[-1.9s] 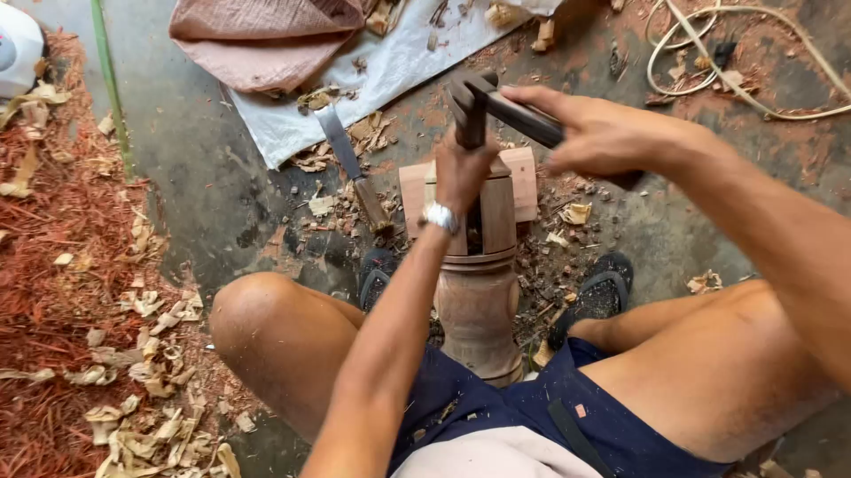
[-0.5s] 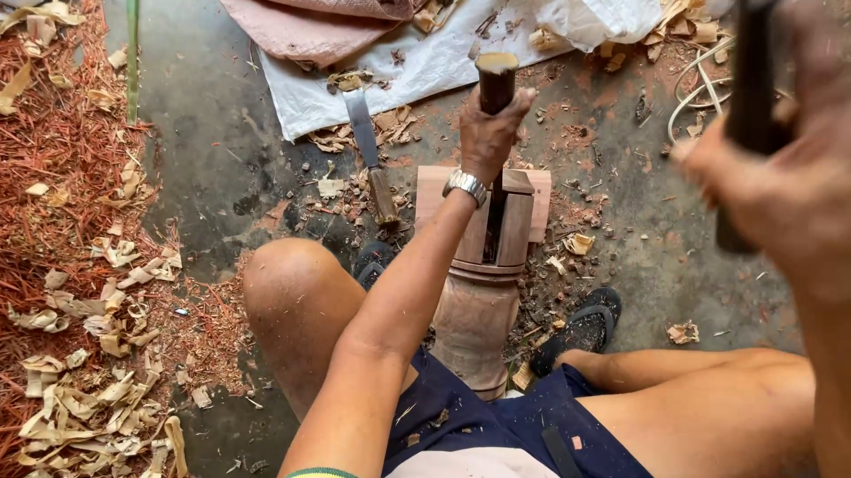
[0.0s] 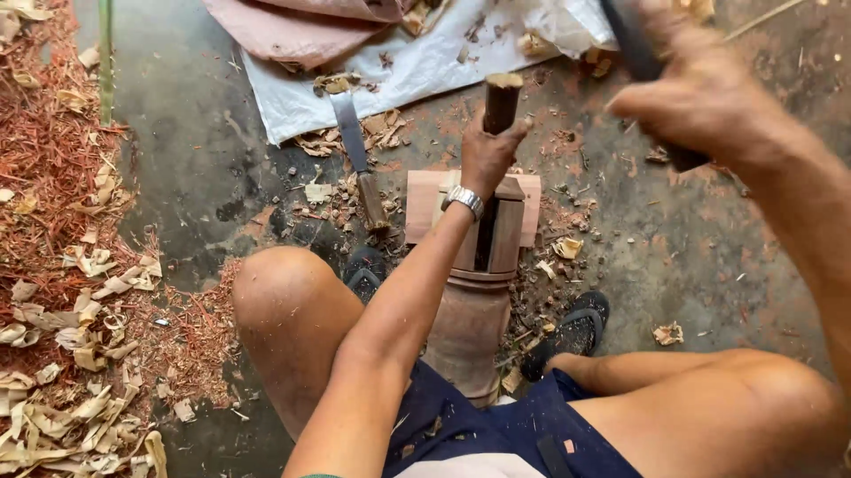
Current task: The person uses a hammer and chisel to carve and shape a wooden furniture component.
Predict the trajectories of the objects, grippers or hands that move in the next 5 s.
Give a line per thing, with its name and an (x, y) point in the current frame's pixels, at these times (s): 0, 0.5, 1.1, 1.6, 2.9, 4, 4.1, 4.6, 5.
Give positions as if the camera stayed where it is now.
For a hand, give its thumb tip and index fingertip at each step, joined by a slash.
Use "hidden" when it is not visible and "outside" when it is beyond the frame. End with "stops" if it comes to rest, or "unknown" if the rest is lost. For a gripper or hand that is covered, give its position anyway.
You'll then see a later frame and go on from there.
claw hammer with wooden handle: (638, 56) (628, 69) (555, 115) (556, 129) (612, 276) (565, 344) (566, 345) (614, 266) (615, 277)
narrow chisel with wooden handle: (497, 133) (494, 140) (504, 146) (504, 158) (478, 248) (479, 258) (479, 258) (490, 256) (486, 210)
left hand: (530, 120)/(510, 121) (526, 124)/(509, 124) (532, 135)/(512, 134) (532, 153)/(514, 153) (511, 242)/(511, 248) (510, 254)/(503, 240) (506, 257)/(506, 242) (473, 236)/(506, 238) (509, 239)/(528, 243)
right hand: (617, 98)/(630, 8) (609, 121)/(626, 54) (578, 157)/(549, 81) (572, 169)/(544, 95) (597, 333)/(637, 254) (595, 387)/(611, 359) (577, 366)/(576, 348) (609, 316)/(637, 247) (600, 322)/(636, 254)

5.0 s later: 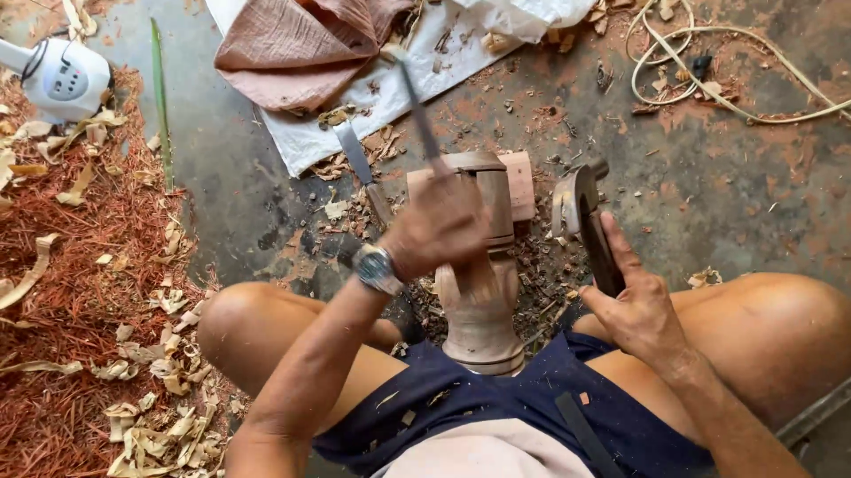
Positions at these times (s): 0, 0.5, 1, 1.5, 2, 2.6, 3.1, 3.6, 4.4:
claw hammer with wooden handle: (594, 239) (596, 244) (589, 247) (594, 245) (573, 256) (576, 258) (574, 263) (579, 260) (653, 128)
narrow chisel with wooden handle: (449, 193) (445, 194) (446, 208) (384, 103) (430, 188) (436, 180) (440, 188) (450, 158) (476, 138)
left hand: (480, 218)/(492, 216) (476, 188)/(481, 170) (472, 193)/(488, 163) (435, 88)/(387, 32) (462, 177)/(467, 171) (453, 171)/(457, 164) (465, 177)/(468, 166) (482, 163)/(473, 146) (506, 105)/(485, 109)
right hand: (588, 288)/(611, 212) (587, 294)/(615, 219) (582, 293)/(605, 217) (583, 294)/(613, 220) (570, 307)/(590, 232) (572, 309)/(589, 233) (570, 311)/(590, 238) (576, 314)/(596, 237) (614, 171)/(646, 69)

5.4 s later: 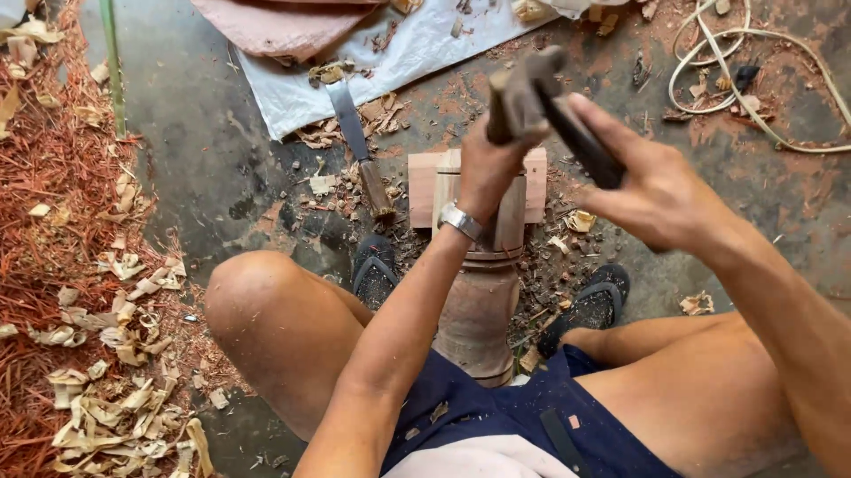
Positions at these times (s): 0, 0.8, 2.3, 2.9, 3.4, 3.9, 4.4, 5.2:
claw hammer with wooden handle: (574, 130) (729, 51) (569, 76) (575, 66) (577, 75) (568, 125) (635, 205) (674, 45)
narrow chisel with wooden handle: (497, 146) (505, 122) (509, 122) (507, 127) (516, 128) (502, 145) (461, 116) (501, 122)
left hand: (547, 127)/(525, 130) (546, 102)/(531, 80) (544, 100)/(523, 95) (539, 105)/(520, 97) (541, 117)/(519, 108) (537, 125)/(514, 136) (507, 90)/(491, 107) (532, 101)/(516, 107)
right hand: (587, 198)/(584, 101) (645, 120)/outside (588, 134)/(556, 40) (592, 118)/(567, 21) (596, 127)/(563, 45) (571, 192)/(558, 89) (616, 253)/(653, 167) (641, 94)/(650, 46)

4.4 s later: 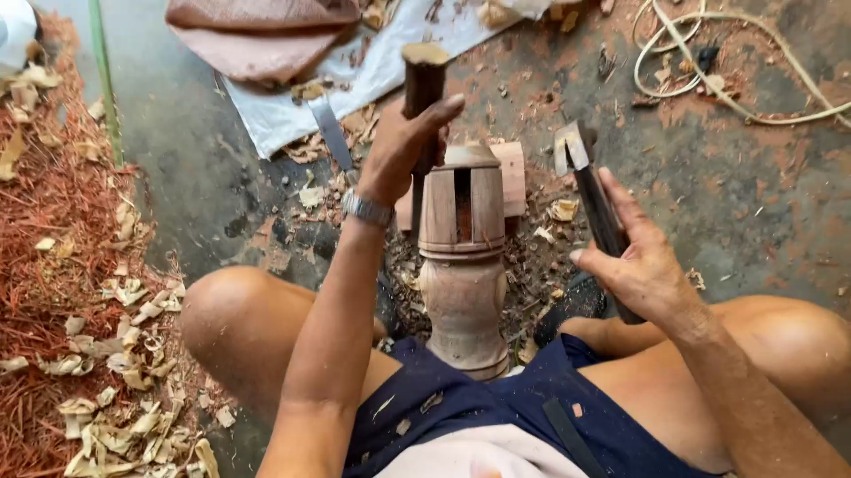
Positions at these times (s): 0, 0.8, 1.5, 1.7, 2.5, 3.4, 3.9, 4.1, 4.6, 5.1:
claw hammer with wooden handle: (596, 206) (610, 55) (525, 107) (557, 143) (677, 235) (535, 264) (530, 261) (566, 262) (623, 302) (541, 372)
narrow chisel with wooden handle: (422, 130) (468, 134) (467, 147) (484, 172) (477, 162) (473, 221) (470, 215) (458, 153) (486, 264) (481, 284)
left hand: (462, 104)/(451, 121) (496, 113)/(481, 120) (490, 132)/(476, 133) (524, 164)/(499, 140) (518, 165)/(504, 164) (516, 231)/(506, 202) (514, 217)/(502, 200) (496, 110)/(484, 112) (508, 297)/(518, 282) (479, 312)/(496, 314)
right hand: (581, 253)/(610, 169) (585, 101)/(590, 56) (541, 152)/(512, 73) (563, 200)/(561, 102) (626, 281)/(719, 221) (556, 305)/(551, 246) (553, 302)/(547, 246) (560, 302)/(590, 246) (603, 329)/(623, 324) (570, 393)/(570, 366)

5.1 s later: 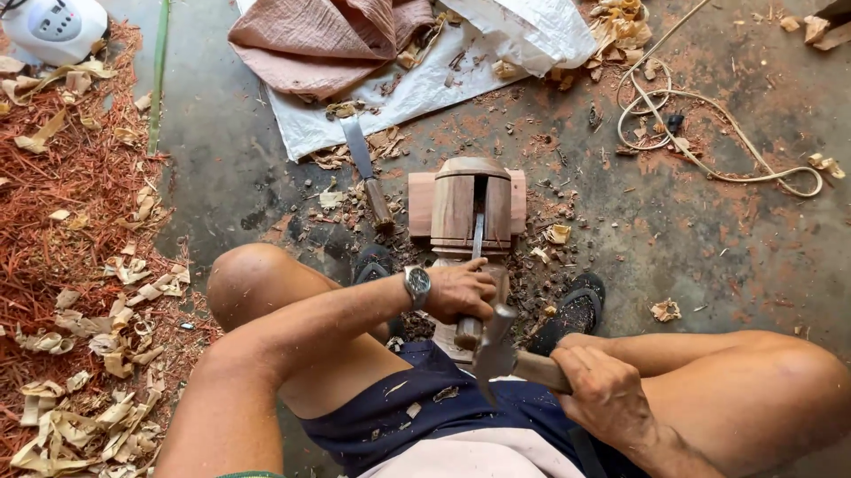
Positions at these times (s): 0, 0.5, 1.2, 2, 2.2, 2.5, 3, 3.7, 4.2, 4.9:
claw hammer with wooden handle: (529, 366) (505, 354) (494, 357) (511, 337) (523, 348) (516, 361) (508, 383) (502, 376) (507, 371) (509, 385)
narrow chisel with wooden handle: (473, 289) (473, 282) (475, 270) (488, 231) (471, 140) (475, 269) (476, 272) (475, 272) (488, 272) (479, 278)
left hand: (470, 317)/(486, 319) (469, 312)/(485, 312) (463, 298)/(474, 297) (486, 265)/(504, 251) (492, 182)/(507, 180) (477, 294)/(491, 289) (475, 295)/(489, 294) (474, 294)/(490, 292) (490, 296)/(508, 292) (480, 301)/(491, 298)
right hand: (556, 389)/(557, 357) (546, 341)/(546, 338) (532, 348)/(535, 350) (537, 343)/(540, 327) (546, 354)/(546, 331) (548, 366)/(544, 344) (544, 374)/(538, 353) (537, 358)/(536, 346) (549, 376)/(543, 356) (546, 366)/(548, 358)

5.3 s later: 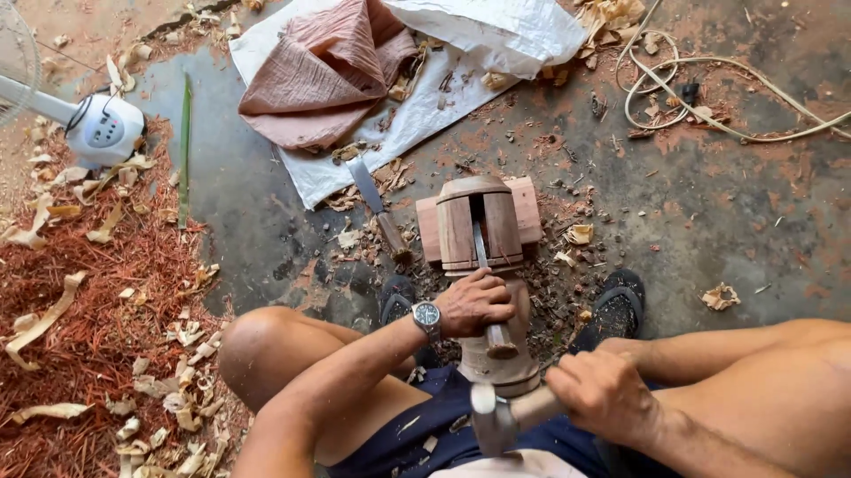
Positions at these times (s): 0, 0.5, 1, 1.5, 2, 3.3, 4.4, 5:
claw hammer with wooden handle: (528, 410) (537, 423) (528, 340) (541, 347) (551, 374) (522, 405) (503, 423) (527, 336)
narrow chisel with wooden handle: (489, 295) (489, 288) (484, 277) (489, 268) (493, 292) (488, 292) (488, 277) (492, 261)
left hand: (496, 311)/(508, 308) (491, 313)/(508, 302) (490, 304)/(509, 296) (492, 301)/(495, 302) (500, 324)/(517, 317) (489, 332)/(504, 311) (483, 316)/(508, 300) (483, 297)/(511, 277)
right hand: (570, 393)/(566, 382) (561, 378)/(565, 375) (570, 336)/(565, 326) (579, 351)/(575, 339) (575, 372)/(578, 364) (539, 380)/(546, 379) (523, 386)/(527, 388) (561, 345)/(560, 332)

